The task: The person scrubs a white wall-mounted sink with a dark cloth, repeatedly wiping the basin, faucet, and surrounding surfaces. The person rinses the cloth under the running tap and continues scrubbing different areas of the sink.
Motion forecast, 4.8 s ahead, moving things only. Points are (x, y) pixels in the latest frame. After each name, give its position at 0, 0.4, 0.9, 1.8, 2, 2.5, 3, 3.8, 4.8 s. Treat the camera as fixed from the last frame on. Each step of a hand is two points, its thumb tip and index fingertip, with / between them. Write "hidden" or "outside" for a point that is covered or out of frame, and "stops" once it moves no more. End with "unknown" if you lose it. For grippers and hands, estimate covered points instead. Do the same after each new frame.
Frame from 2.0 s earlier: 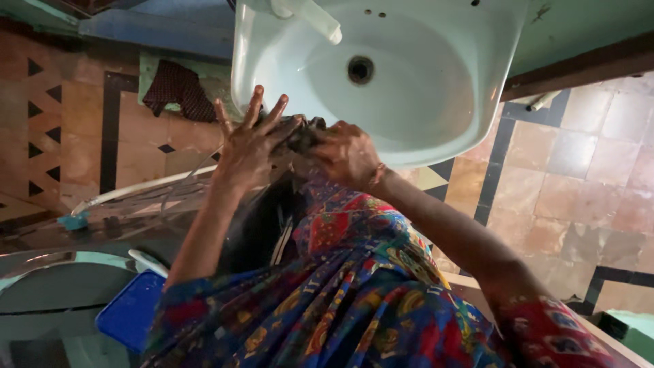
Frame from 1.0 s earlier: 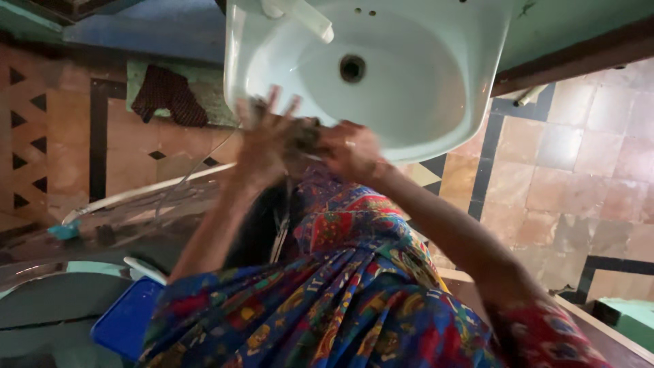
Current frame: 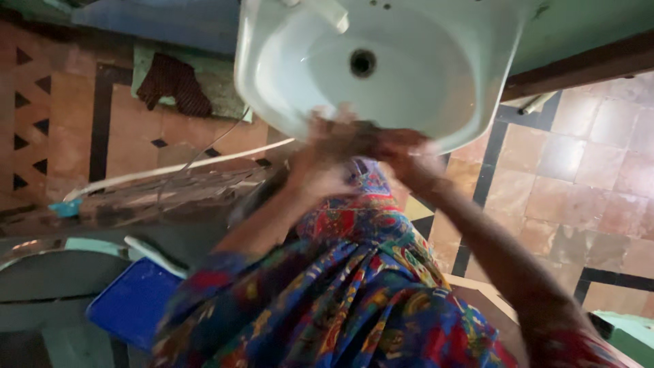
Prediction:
dark scrubbing cloth: (364, 140) (378, 144) (396, 143) (447, 67) (445, 41) (418, 35) outside (405, 7) outside
left hand: (359, 195)/(367, 128) (370, 199)/(389, 139) (386, 198)/(387, 143) (332, 123)/(317, 96) (334, 119)/(317, 92) (331, 118)/(312, 97) (326, 117)/(307, 97) (325, 116)/(306, 94) (325, 116)/(308, 85)
right hand: (386, 155)/(376, 154) (391, 147)/(391, 143) (412, 146)/(403, 137) (449, 70)/(481, 38) (448, 50)/(468, 14) (439, 22)/(451, 13) (456, 23)/(451, 12) (410, 17)/(401, 5) (340, 10)/outside

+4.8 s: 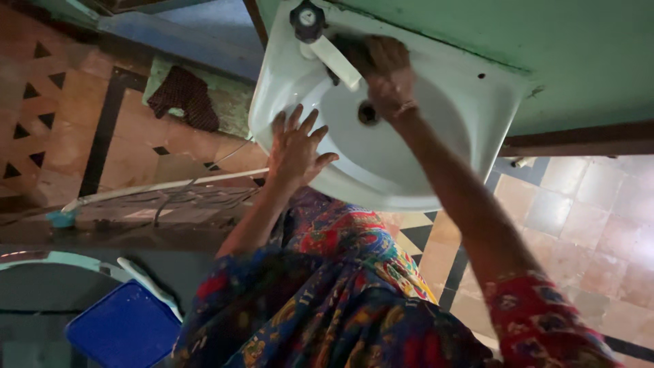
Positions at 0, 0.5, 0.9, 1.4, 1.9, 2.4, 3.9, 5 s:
dark scrubbing cloth: (354, 51) (407, 64) (423, 92) (364, 155) (277, 90) (282, 66) (336, 126) (401, 100)
left hand: (337, 158)/(325, 127) (338, 159)/(324, 130) (339, 157)/(327, 134) (325, 135)/(303, 96) (294, 132)/(250, 96) (293, 132)/(252, 95) (329, 130)/(308, 99) (336, 144)/(321, 128)
right hand: (366, 66)/(359, 54) (409, 84)/(402, 69) (425, 96)/(422, 99) (354, 171)/(352, 164) (271, 77)/(275, 63) (273, 73)/(273, 59) (343, 144)/(345, 139) (419, 117)/(416, 107)

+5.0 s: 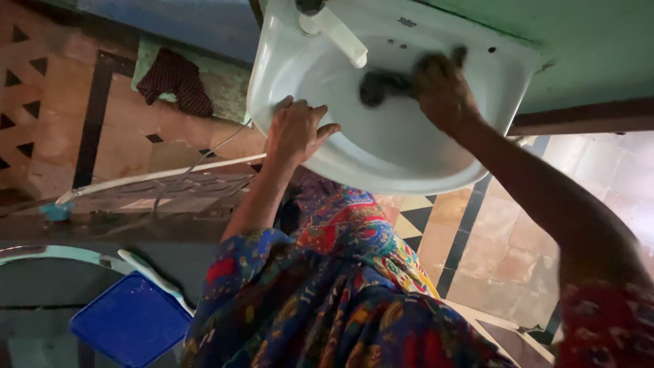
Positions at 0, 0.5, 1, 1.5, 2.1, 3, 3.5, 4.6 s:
dark scrubbing cloth: (407, 80) (333, 95) (332, 85) (413, 141) (362, 7) (388, 15) (465, 61) (491, 97)
left hand: (341, 128)/(324, 112) (331, 117)/(319, 82) (331, 114)/(312, 68) (336, 119)/(320, 71) (337, 122)/(321, 73) (341, 120)/(331, 81) (345, 118)/(335, 90) (347, 117)/(339, 97)
right hand: (425, 97)/(422, 87) (312, 112)/(310, 104) (305, 97)/(305, 89) (439, 152)/(440, 143) (363, 10)/outside (390, 34)/(387, 28) (463, 63)/(469, 53) (521, 75)/(529, 64)

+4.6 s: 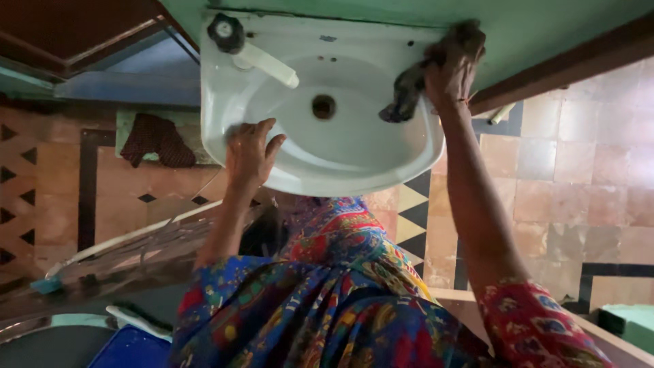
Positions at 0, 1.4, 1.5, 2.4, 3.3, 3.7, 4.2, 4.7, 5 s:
dark scrubbing cloth: (414, 87) (408, 139) (409, 141) (360, 172) (294, 181) (227, 149) (206, 50) (222, 62) (216, 110)
left hand: (284, 137)/(272, 120) (282, 135)/(272, 121) (282, 135)/(273, 121) (280, 133)/(272, 123) (223, 137)/(187, 103) (160, 152)/(159, 110) (185, 151)/(173, 116) (196, 144)/(167, 117) (196, 144)/(173, 112)
right hand: (434, 62)/(437, 51) (431, 144)/(439, 146) (430, 145)/(438, 143) (366, 187)/(358, 187) (308, 196)/(293, 181) (234, 170)/(210, 151) (202, 64)/(198, 46) (220, 87)/(227, 77) (227, 142)/(231, 131)

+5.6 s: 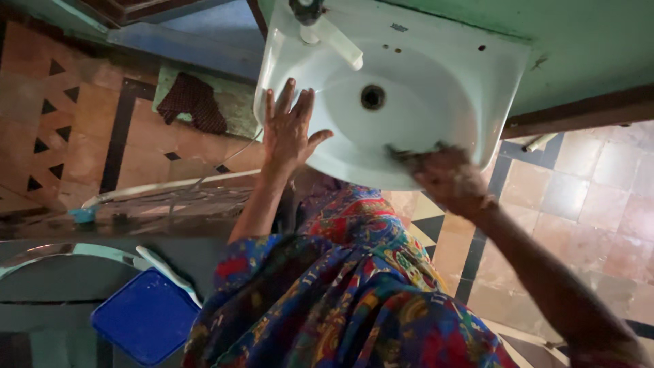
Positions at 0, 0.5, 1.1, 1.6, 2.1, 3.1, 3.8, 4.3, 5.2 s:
dark scrubbing cloth: (414, 160) (334, 138) (324, 110) (368, 131) (406, 143) (327, 105) (347, 128) (413, 122) (395, 131)
left hand: (332, 130)/(306, 83) (331, 122)/(312, 82) (333, 120)/(319, 82) (335, 126)/(316, 94) (335, 131)/(317, 99) (335, 126)/(320, 95) (333, 124)/(321, 97) (333, 123)/(320, 90) (333, 122)/(319, 90)
right hand: (412, 178)/(407, 170) (328, 153)/(325, 146) (308, 135)/(306, 122) (362, 150)/(361, 131) (403, 162)/(388, 135) (315, 140)/(308, 122) (347, 152)/(356, 150) (416, 130)/(418, 118) (382, 143)/(389, 133)

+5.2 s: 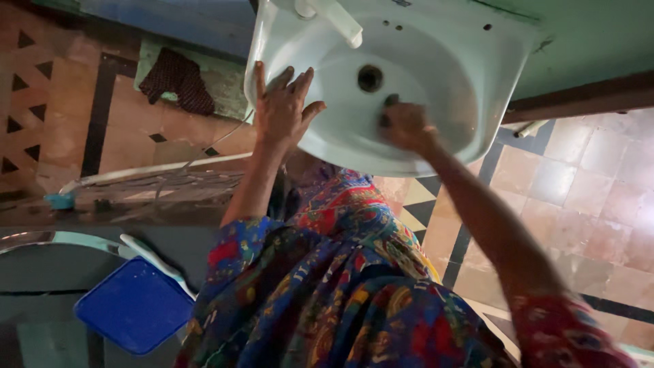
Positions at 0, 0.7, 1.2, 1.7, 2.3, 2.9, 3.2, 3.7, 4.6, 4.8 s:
dark scrubbing cloth: (389, 114) (387, 148) (383, 148) (459, 138) (468, 103) (466, 48) (450, 30) (410, 5) outside outside
right hand: (376, 127)/(384, 117) (395, 170)/(388, 147) (401, 165)/(390, 149) (475, 155)/(469, 142) (487, 118)/(480, 100) (483, 48)/(482, 31) (462, 18)/(465, 12) (433, 8)/(428, 0) (377, 20)/(368, 9) (347, 4)/outside

